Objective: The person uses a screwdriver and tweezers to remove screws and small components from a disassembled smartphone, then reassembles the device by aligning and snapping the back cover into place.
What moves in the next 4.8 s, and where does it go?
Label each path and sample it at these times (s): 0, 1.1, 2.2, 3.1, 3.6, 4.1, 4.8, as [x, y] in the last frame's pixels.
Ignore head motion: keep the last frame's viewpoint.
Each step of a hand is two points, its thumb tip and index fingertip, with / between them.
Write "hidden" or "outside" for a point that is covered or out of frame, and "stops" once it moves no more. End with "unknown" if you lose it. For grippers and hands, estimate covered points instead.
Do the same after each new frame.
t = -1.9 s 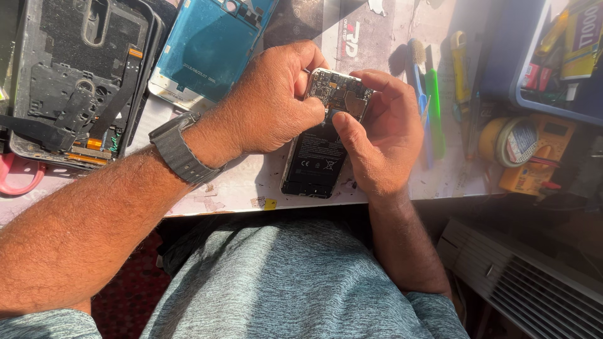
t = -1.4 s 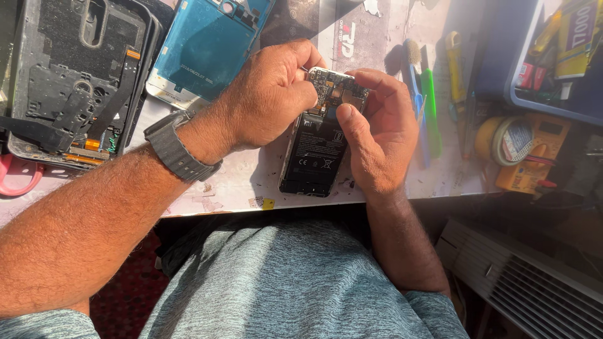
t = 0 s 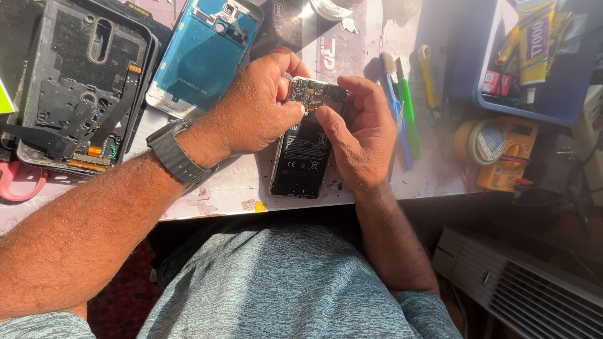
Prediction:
smartphone body with exposed battery: [307, 138] [314, 117] [339, 143] [328, 131] [299, 122] [156, 136] [236, 133]
right hand: [319, 111]/[339, 80] [335, 119]/[349, 79] [352, 151]/[350, 121] [339, 140]/[338, 108] [316, 142]/[312, 100] [262, 122]/[278, 97] [326, 130]/[325, 100]

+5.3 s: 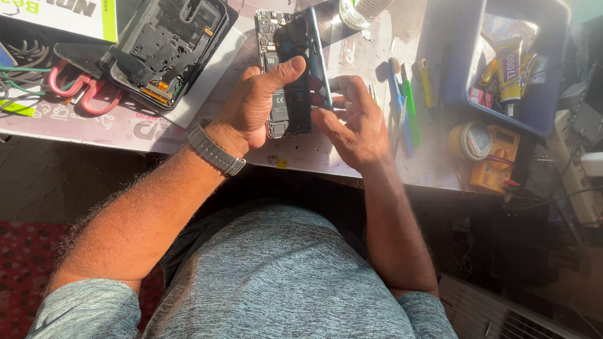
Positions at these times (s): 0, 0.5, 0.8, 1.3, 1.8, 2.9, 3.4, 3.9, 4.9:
smartphone body with exposed battery: [285, 75] [293, 68] [293, 66] [290, 63] [292, 63] [295, 64] [295, 64] [299, 68] [326, 96]
blue phone back cover: [318, 61] [349, 73] [361, 72] [358, 67] [331, 61] [298, 61] [299, 61] [300, 66] [325, 99]
left hand: [294, 61]/[308, 80] [280, 35]/[318, 55] [269, 28]/[314, 46] [254, 23]/[315, 37] [247, 23]/[313, 41] [249, 36]/[315, 41] [258, 45]/[312, 41] [299, 69]/[320, 48] [307, 95]/[307, 80]
right hand: [318, 109]/[328, 87] [385, 94]/[346, 72] [405, 91]/[356, 78] [393, 95]/[352, 75] [335, 110]/[343, 65] [283, 110]/[313, 67] [284, 115]/[311, 69] [292, 111]/[318, 68] [347, 111]/[363, 104]

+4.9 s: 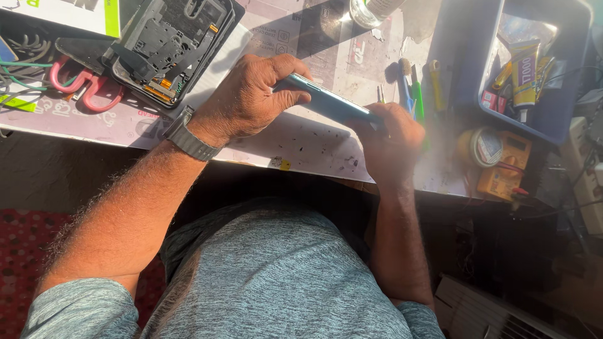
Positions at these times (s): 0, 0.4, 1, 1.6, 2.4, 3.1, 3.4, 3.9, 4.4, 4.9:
smartphone body with exposed battery: [330, 102] [327, 102] [325, 103] [317, 100] [314, 99] [312, 99] [314, 103] [314, 104] [319, 105] [320, 104]
blue phone back cover: [329, 105] [326, 106] [324, 106] [315, 104] [313, 103] [311, 103] [313, 106] [313, 108] [318, 108] [319, 108]
left hand: [310, 100]/[310, 85] [307, 105]/[306, 97] [306, 107]/[303, 100] [305, 107]/[301, 98] [308, 102]/[304, 94] [307, 103]/[302, 97] [307, 101]/[300, 97] [307, 100]/[300, 96] [306, 98]/[298, 93] [304, 91]/[298, 87]
right hand: [350, 118]/[367, 111] [349, 119]/[362, 110] [346, 118]/[361, 109] [317, 109]/[327, 95] [312, 106]/[323, 95] [311, 106]/[322, 102] [325, 109]/[335, 101] [336, 112]/[344, 105] [359, 119]/[364, 108] [358, 116]/[367, 103]

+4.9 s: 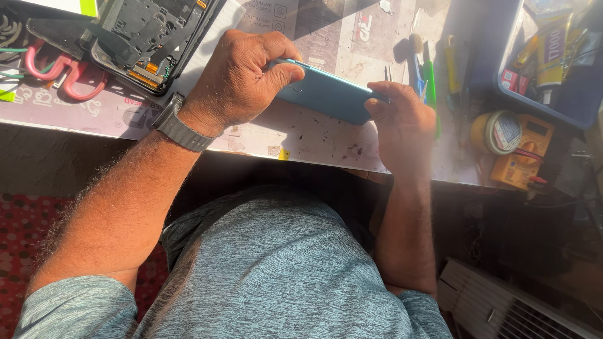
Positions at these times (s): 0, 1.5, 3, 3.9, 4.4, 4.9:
blue phone back cover: [322, 91] [336, 79] stops
left hand: [305, 72]/[298, 68] [297, 63]/[287, 68] [316, 64]/[283, 66] [316, 61]/[295, 65] [315, 63]/[293, 67] [316, 62]/[289, 67]
right hand: [365, 101]/[375, 86] [359, 104]/[368, 97] [356, 103]/[364, 100] stops

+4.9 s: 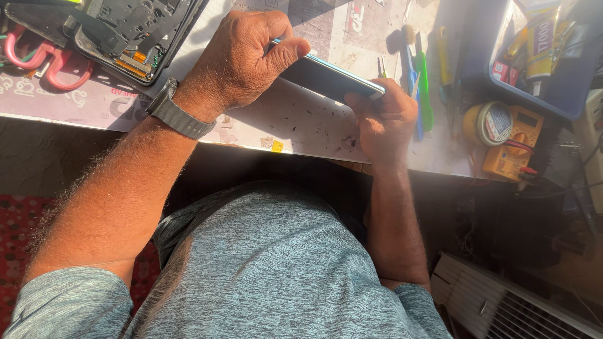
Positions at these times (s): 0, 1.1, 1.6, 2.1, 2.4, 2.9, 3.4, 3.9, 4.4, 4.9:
smartphone body with exposed battery: [321, 75] [319, 78] [318, 77] [316, 79] [319, 75] [337, 76] [344, 79] [315, 74] [305, 69] [338, 70]
blue phone back cover: [327, 66] [324, 67] [321, 67] [319, 69] [320, 66] [339, 71] [347, 74] [317, 68] [307, 55] [341, 47]
left hand: [310, 49]/[283, 55] [307, 54]/[275, 59] [294, 72]/[280, 61] [286, 72]/[279, 58] [298, 66]/[292, 57] [334, 73]/[328, 58] [343, 78]/[327, 69] [306, 73]/[299, 62] [298, 67]/[294, 46] [344, 64]/[341, 45]
right hand: [348, 94]/[356, 89] [347, 94]/[355, 91] [347, 95]/[355, 89] [346, 97]/[356, 89] [347, 91]/[362, 79] [355, 83]/[362, 74] [356, 82]/[359, 73] [341, 84]/[350, 69] [336, 76]/[340, 63] [352, 81]/[355, 69]

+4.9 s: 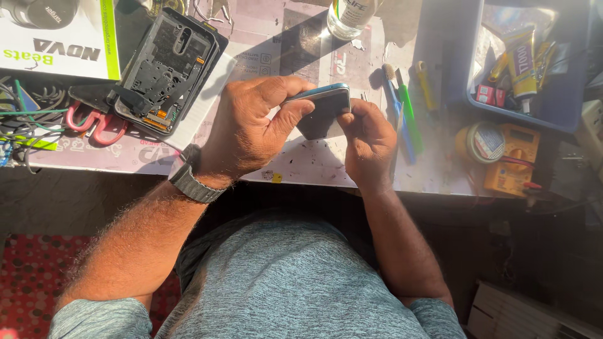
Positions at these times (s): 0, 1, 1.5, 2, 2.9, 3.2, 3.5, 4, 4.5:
smartphone body with exposed battery: [318, 109] [340, 121] [333, 131] [315, 119] [279, 84] [262, 105] [271, 98] [278, 90] [320, 137]
blue phone back cover: [318, 91] [344, 111] [334, 122] [317, 106] [300, 84] [265, 104] [279, 97] [297, 87] hidden
left hand: [316, 106]/[313, 92] [326, 120]/[328, 116] [326, 131]/[305, 130] [291, 112]/[285, 103] [243, 43]/[266, 67] [227, 44]/[262, 81] [235, 46]/[263, 66] [257, 62]/[271, 60] [305, 138]/[319, 125]
right hand: [335, 116]/[337, 106] [357, 127]/[362, 113] [350, 127]/[355, 116] [350, 121]/[356, 108] [285, 143]/[293, 121] [265, 158]/[278, 128] [277, 153]/[285, 129] [295, 150]/[301, 135] [323, 92]/[338, 83]

